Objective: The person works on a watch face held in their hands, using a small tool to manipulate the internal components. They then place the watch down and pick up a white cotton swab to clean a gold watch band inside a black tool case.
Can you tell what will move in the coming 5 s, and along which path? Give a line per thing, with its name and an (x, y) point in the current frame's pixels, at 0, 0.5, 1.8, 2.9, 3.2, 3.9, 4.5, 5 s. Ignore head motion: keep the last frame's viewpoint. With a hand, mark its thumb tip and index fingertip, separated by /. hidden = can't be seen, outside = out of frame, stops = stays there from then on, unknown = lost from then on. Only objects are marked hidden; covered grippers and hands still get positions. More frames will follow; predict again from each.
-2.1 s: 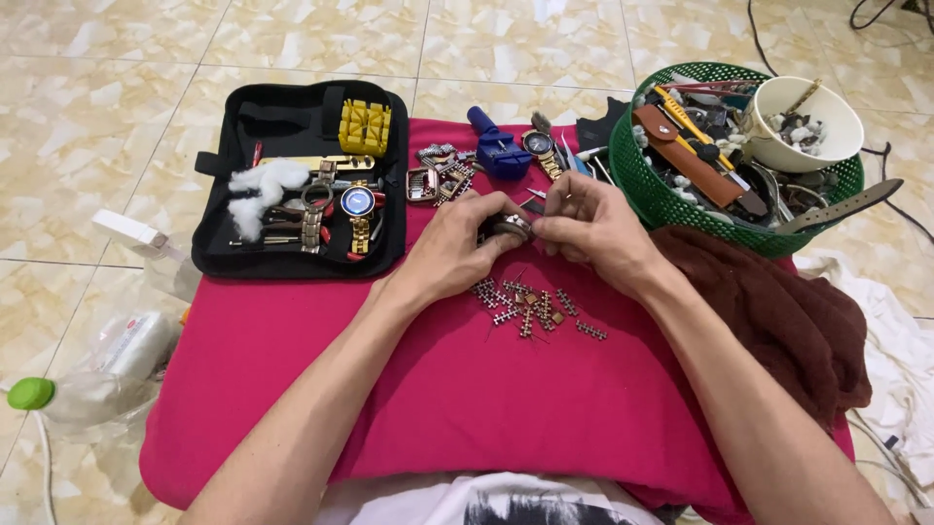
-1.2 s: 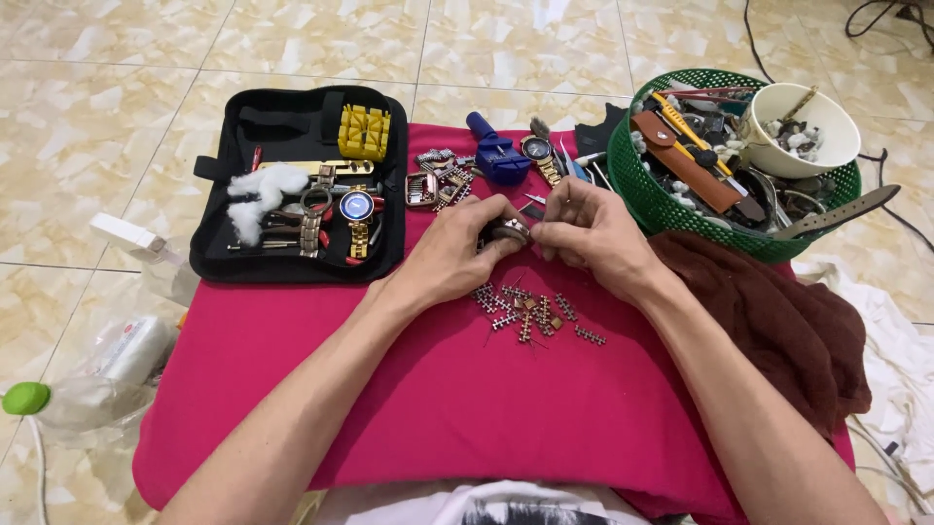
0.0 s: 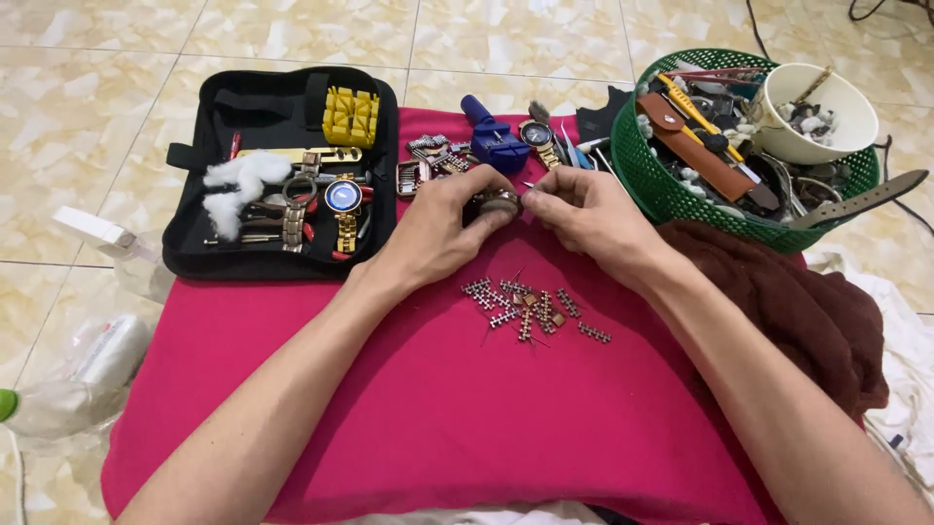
right hand: (528, 199)/(528, 203) (520, 201)/(521, 214) (526, 204)/(519, 218) (525, 202)/(518, 220) (526, 206)/(520, 223) (526, 206)/(522, 223) stops

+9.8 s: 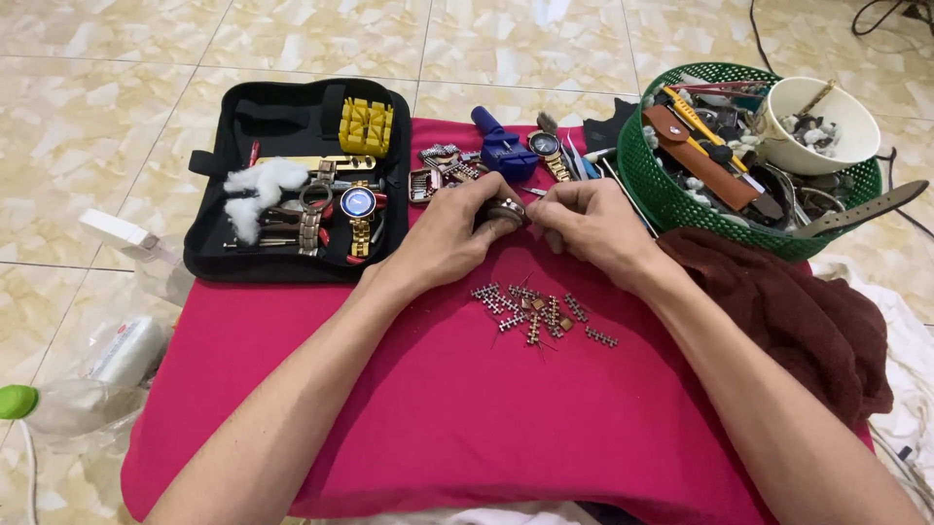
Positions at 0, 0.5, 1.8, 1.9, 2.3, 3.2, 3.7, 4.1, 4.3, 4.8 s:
left hand: (518, 227)/(520, 209) (517, 228)/(519, 208) (514, 228)/(511, 207) (514, 231)/(506, 209) stops
right hand: (530, 213)/(530, 229) (531, 211)/(533, 229) (533, 196)/(532, 217) stops

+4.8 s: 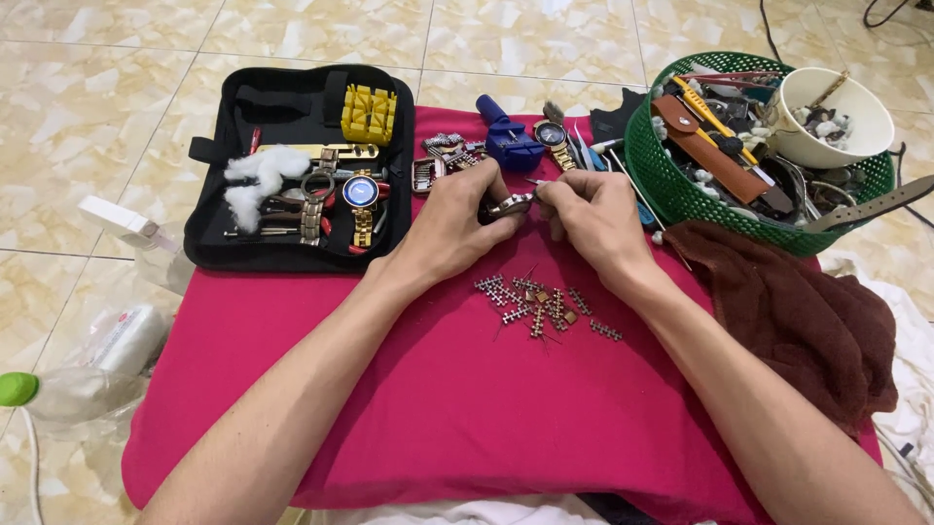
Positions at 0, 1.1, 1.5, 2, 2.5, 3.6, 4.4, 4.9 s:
silver watch with white dial: (508, 206) (507, 196) (508, 201) (508, 206) (477, 207) (484, 230) (501, 222) (501, 222)
metal tweezers: hidden hidden hidden hidden (578, 156) (585, 170) (593, 175) (587, 180)
left hand: (515, 222)/(505, 203) (524, 209)/(522, 186) (525, 220)/(524, 196) (525, 219)/(523, 196) (491, 216)/(486, 196) (505, 236)/(500, 225) (515, 171)/(519, 137) (523, 179)/(520, 151)
right hand: (541, 187)/(537, 210) (559, 187)/(550, 187) (540, 198)/(543, 210) (543, 193)/(552, 208) (588, 197)/(577, 188) (590, 202)/(589, 182) (607, 204)/(607, 183) (585, 203)/(598, 182)

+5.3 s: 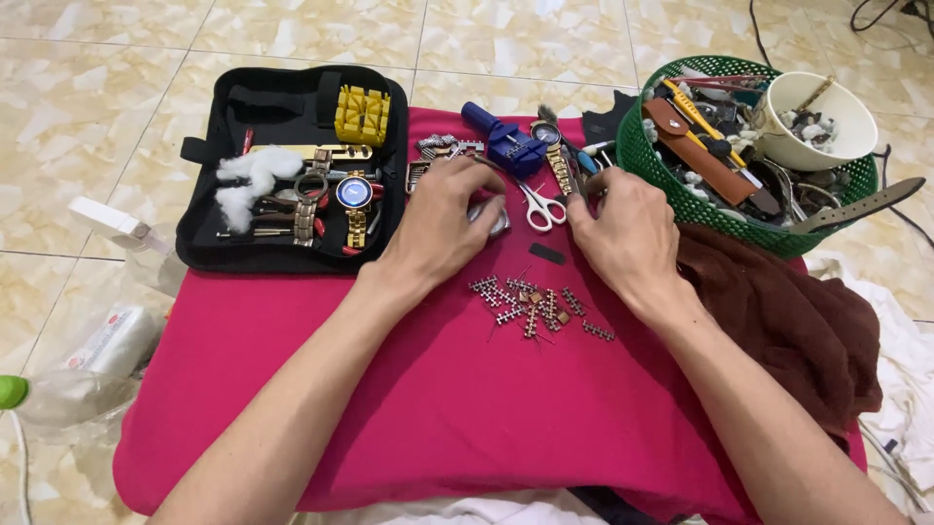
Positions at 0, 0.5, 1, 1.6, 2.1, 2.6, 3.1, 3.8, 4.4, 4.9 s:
silver watch with white dial: (493, 219) (481, 230) (446, 232) stops
metal tweezers: (578, 178) (580, 175) (585, 179) (536, 201) (543, 202) (552, 212) (561, 221) (383, 206) (318, 224) (307, 209)
left hand: (499, 201)/(507, 192) (514, 220)/(515, 215) (508, 188)/(515, 177) (509, 188)/(519, 158) (493, 177)/(504, 168) (633, 159)/(640, 149) (566, 168)/(577, 159) (277, 191)/(284, 160) (247, 202)/(257, 174) (249, 216)/(265, 175)
right hand: (579, 200)/(590, 193) (583, 195)/(595, 196) (593, 195)/(599, 192) (546, 219)/(546, 207) (554, 222)/(552, 214) (549, 229)/(570, 237) (535, 229)/(560, 214) (394, 225)/(405, 210) (328, 240)/(337, 219) (323, 221)/(329, 212)

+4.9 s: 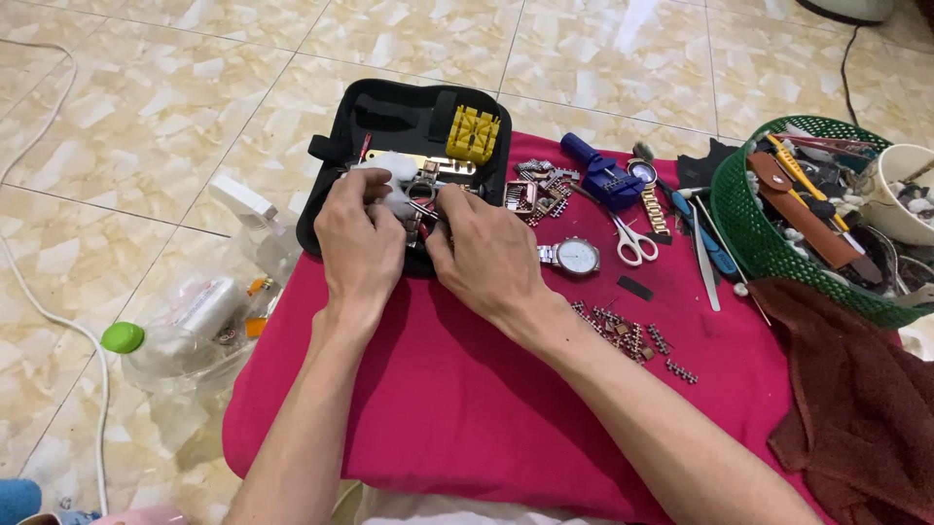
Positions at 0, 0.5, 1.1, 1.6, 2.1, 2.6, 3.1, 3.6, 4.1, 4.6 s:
metal tweezers: (429, 214) (447, 215) (462, 210) (504, 208) (497, 215) (475, 223) (500, 215) (507, 213) (541, 197) (504, 212)
small white cotton tuft: hidden (418, 196) (429, 190) (468, 177) (467, 186) (445, 197) (461, 184) (466, 183) (510, 169) (462, 181)
left hand: (370, 213)/(390, 179) (392, 205)/(398, 199) (395, 207)/(394, 203) (393, 212)/(394, 173) (458, 190)/(461, 183) (435, 186)/(439, 185) (396, 188)/(399, 179) (402, 196)/(399, 196) (425, 206)/(407, 201) (407, 193)/(396, 188)
right hand: (440, 228)/(446, 220) (454, 231)/(466, 217) (473, 228)/(473, 224) (509, 224)/(514, 217) (503, 231)/(508, 227) (488, 240)/(489, 234) (510, 239)/(515, 233) (516, 232)/(520, 228) (545, 221)/(552, 215) (512, 234)/(514, 228)

